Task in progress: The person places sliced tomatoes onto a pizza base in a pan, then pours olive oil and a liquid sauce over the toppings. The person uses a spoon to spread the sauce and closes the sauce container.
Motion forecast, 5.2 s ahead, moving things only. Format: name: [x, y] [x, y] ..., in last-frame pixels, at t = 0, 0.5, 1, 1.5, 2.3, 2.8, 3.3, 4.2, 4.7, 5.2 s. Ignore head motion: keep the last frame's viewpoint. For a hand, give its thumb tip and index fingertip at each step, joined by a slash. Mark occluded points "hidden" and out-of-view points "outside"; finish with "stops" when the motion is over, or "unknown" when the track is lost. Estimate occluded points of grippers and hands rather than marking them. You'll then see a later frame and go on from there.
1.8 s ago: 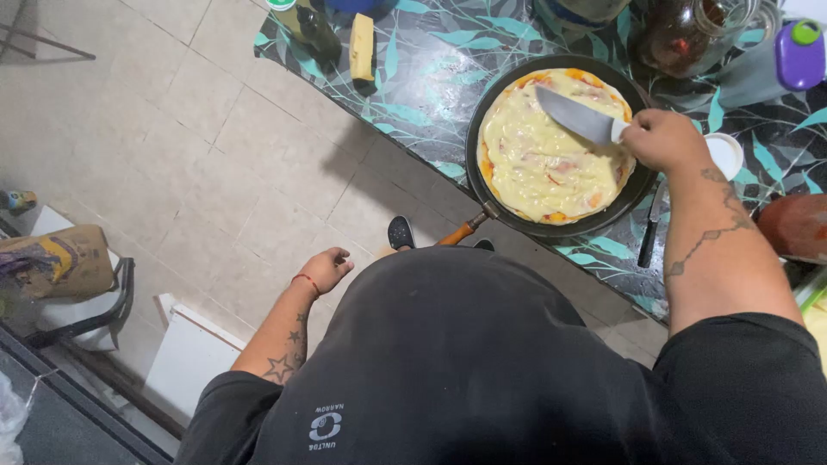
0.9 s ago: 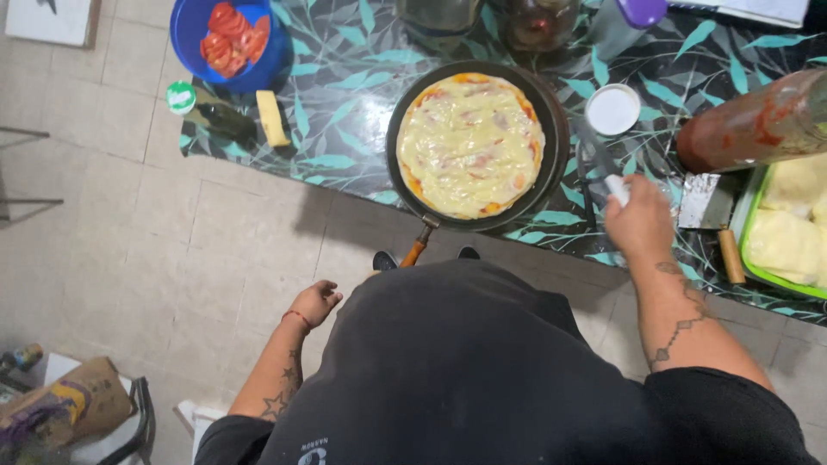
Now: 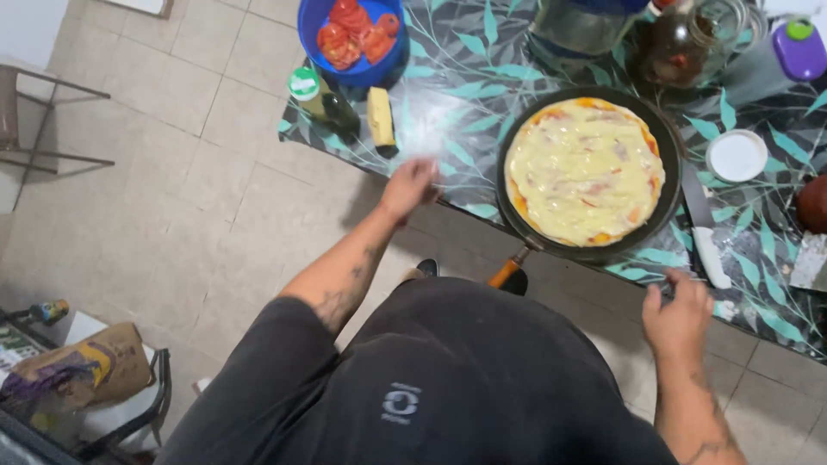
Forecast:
blue plastic bowl: [351, 31] [355, 23] [439, 33] [452, 93] stops
stack of tomato slices: [336, 45] [336, 45] [336, 45] [336, 45] [439, 97] [436, 97] [523, 128] [545, 189] [557, 191] [543, 202]
left hand: [437, 161]/[440, 176] [395, 47]/[417, 57] [428, 92]/[438, 97] [442, 134]/[450, 174] [448, 96]/[452, 79] [437, 90]/[437, 78] [517, 131]/[528, 122] [537, 187]/[544, 181] [550, 193]/[553, 188] [538, 201]/[543, 195]
right hand: [655, 290]/[668, 271] [583, 362]/[586, 348] [565, 325]/[568, 312] [580, 302]/[579, 290] [511, 195]/[514, 182] [503, 186]/[505, 172] [554, 147]/[553, 135] [572, 231]/[570, 233] [560, 216]/[563, 212] [590, 226]/[602, 229]

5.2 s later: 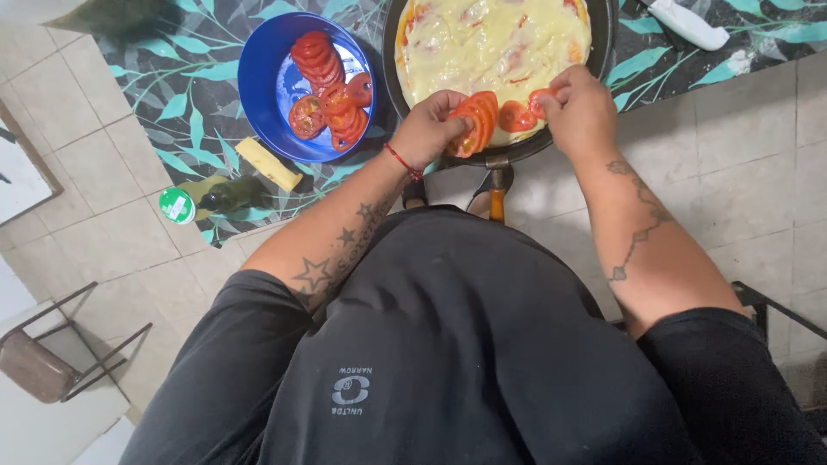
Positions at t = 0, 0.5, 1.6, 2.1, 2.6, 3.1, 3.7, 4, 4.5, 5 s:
stack of tomato slices: [474, 124] [479, 125] [437, 124] [425, 121] [411, 117] [418, 108] [391, 89] [391, 80] [434, 27] [423, 26]
left hand: [470, 123]/[470, 111] [471, 124]/[475, 101] [437, 116]/[443, 103] [421, 114]/[425, 107] [412, 107]/[415, 100] [420, 96]/[419, 89] [380, 80]/[381, 82] [381, 71]/[380, 73] [431, 21]/[427, 14] [319, 53]/[313, 51]
right hand: [540, 97]/[555, 89] [508, 111]/[504, 106] [463, 109]/[448, 105] [461, 94]/[466, 94] [456, 102]/[464, 93] [440, 87]/[432, 96] [427, 61]/[427, 64] [430, 74]/[435, 53] [472, 94]/[473, 90] [460, 100]/[459, 93]

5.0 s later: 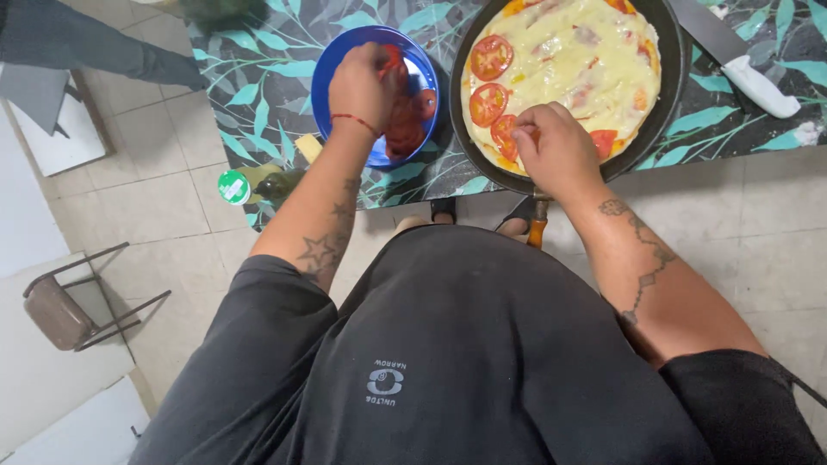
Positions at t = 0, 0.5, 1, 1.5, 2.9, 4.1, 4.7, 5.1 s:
stack of tomato slices: [390, 65] [391, 68] [379, 75] [481, 88] [599, 107] [583, 87] [559, 81] [567, 71]
left hand: [393, 70]/[387, 68] [397, 82]/[387, 61] [376, 90]/[369, 82] [479, 90]/[467, 85] [587, 110]/[587, 96] [578, 85]/[575, 76] [557, 79]/[554, 73] [562, 64]/[566, 55]
right hand: [521, 134]/[521, 127] [497, 148]/[497, 143] [491, 145]/[493, 138] [495, 111]/[506, 106] [621, 106]/[629, 97] [610, 71]/[620, 72] [631, 26]/[639, 20] [582, 49]/[567, 52]

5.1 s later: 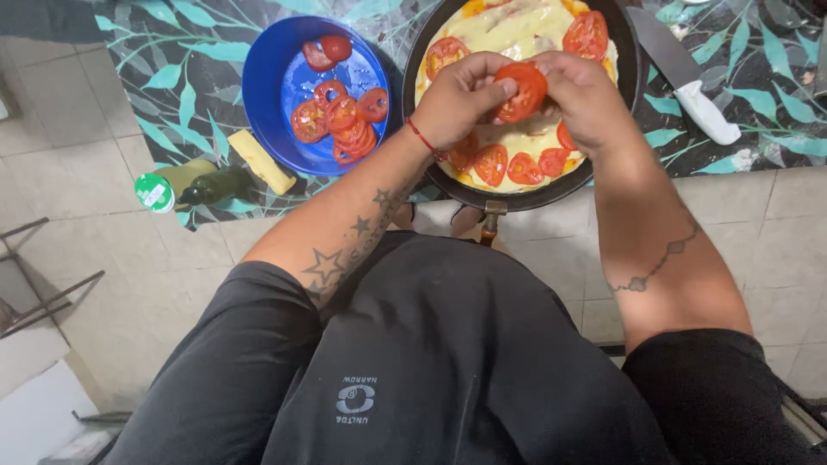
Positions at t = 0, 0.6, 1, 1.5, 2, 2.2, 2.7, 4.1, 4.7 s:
stack of tomato slices: [519, 92] [481, 75] [495, 66] [474, 51] [477, 24] [485, 28] stops
small stack of tomato slices: [310, 121] [310, 121] [310, 121] [310, 121] [310, 121] [310, 121] hidden [411, 111] [435, 112]
left hand: [514, 86]/[519, 76] [482, 73]/[479, 54] [488, 60]/[481, 50] [463, 46]/[461, 42] [471, 18]/[474, 2] [482, 44]/[477, 52] [335, 77]/[332, 71] [417, 128]/[412, 107] [436, 107]/[436, 101]
right hand: [536, 69]/[521, 69] [553, 18]/[575, 19] [525, 41]/[516, 53] [524, 16]/[528, 15] [517, 44]/[519, 36] [514, 66]/[508, 49] [479, 98]/[477, 77] [422, 132]/[427, 111] [529, 75]/[536, 69]

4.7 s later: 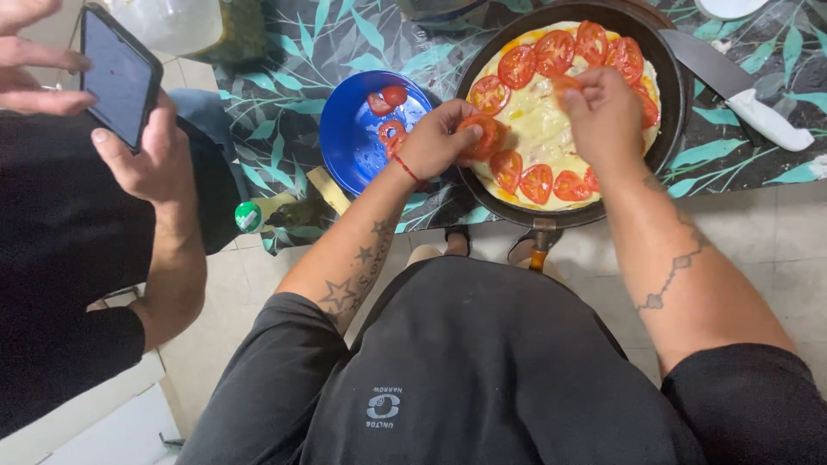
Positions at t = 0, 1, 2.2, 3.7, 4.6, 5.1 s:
small stack of tomato slices: [479, 136] [530, 119] [519, 112] [547, 92] stops
small stack of tomato slices: [403, 155] [403, 155] [403, 155] [409, 156] [413, 134] [531, 139]
left hand: [478, 129]/[479, 125] [532, 114]/[536, 106] [516, 110]/[518, 105] [421, 175]/[407, 139] [413, 136]/[418, 125] [520, 133]/[517, 130]
right hand: [565, 94]/[570, 88] [546, 113]/[547, 104] [615, 101]/[629, 97] [556, 147]/[563, 130] [515, 163]/[512, 151] [540, 143]/[555, 128]

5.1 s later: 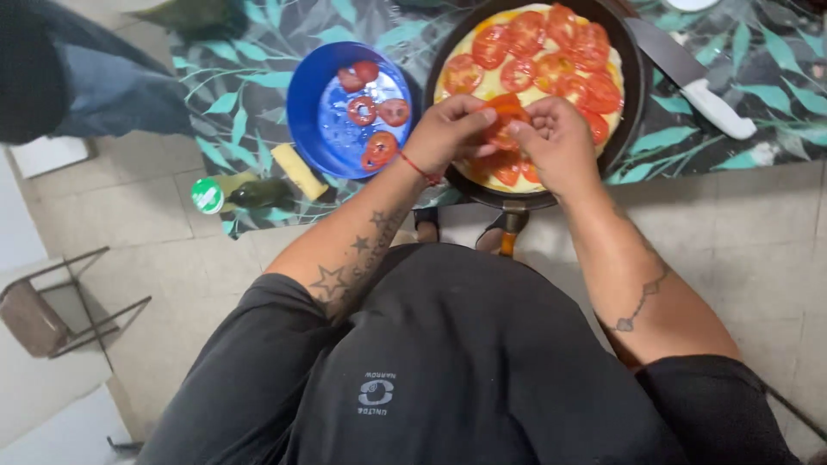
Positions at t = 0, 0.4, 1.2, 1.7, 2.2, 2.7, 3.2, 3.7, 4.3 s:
small stack of tomato slices: [504, 119] [494, 98] [503, 130] stops
tomato slice: [380, 149] [380, 149] [380, 149] [380, 149] [380, 149] [386, 146] [382, 146] [481, 123] [529, 104]
left hand: [494, 113]/[490, 110] [493, 99]/[486, 99] [501, 118]/[508, 115] [502, 132]/[510, 115] [503, 138]/[503, 131] [391, 154]/[380, 145] [371, 143]/[365, 138] [468, 128]/[465, 120] [382, 162]/[360, 139]
right hand: [512, 124]/[527, 110] [568, 125]/[575, 113] [523, 135]/[521, 121] [535, 143]/[548, 125] [532, 133]/[527, 125] [570, 154]/[575, 145] [558, 210]/[564, 177] [484, 129]/[483, 107] [525, 105]/[526, 101]

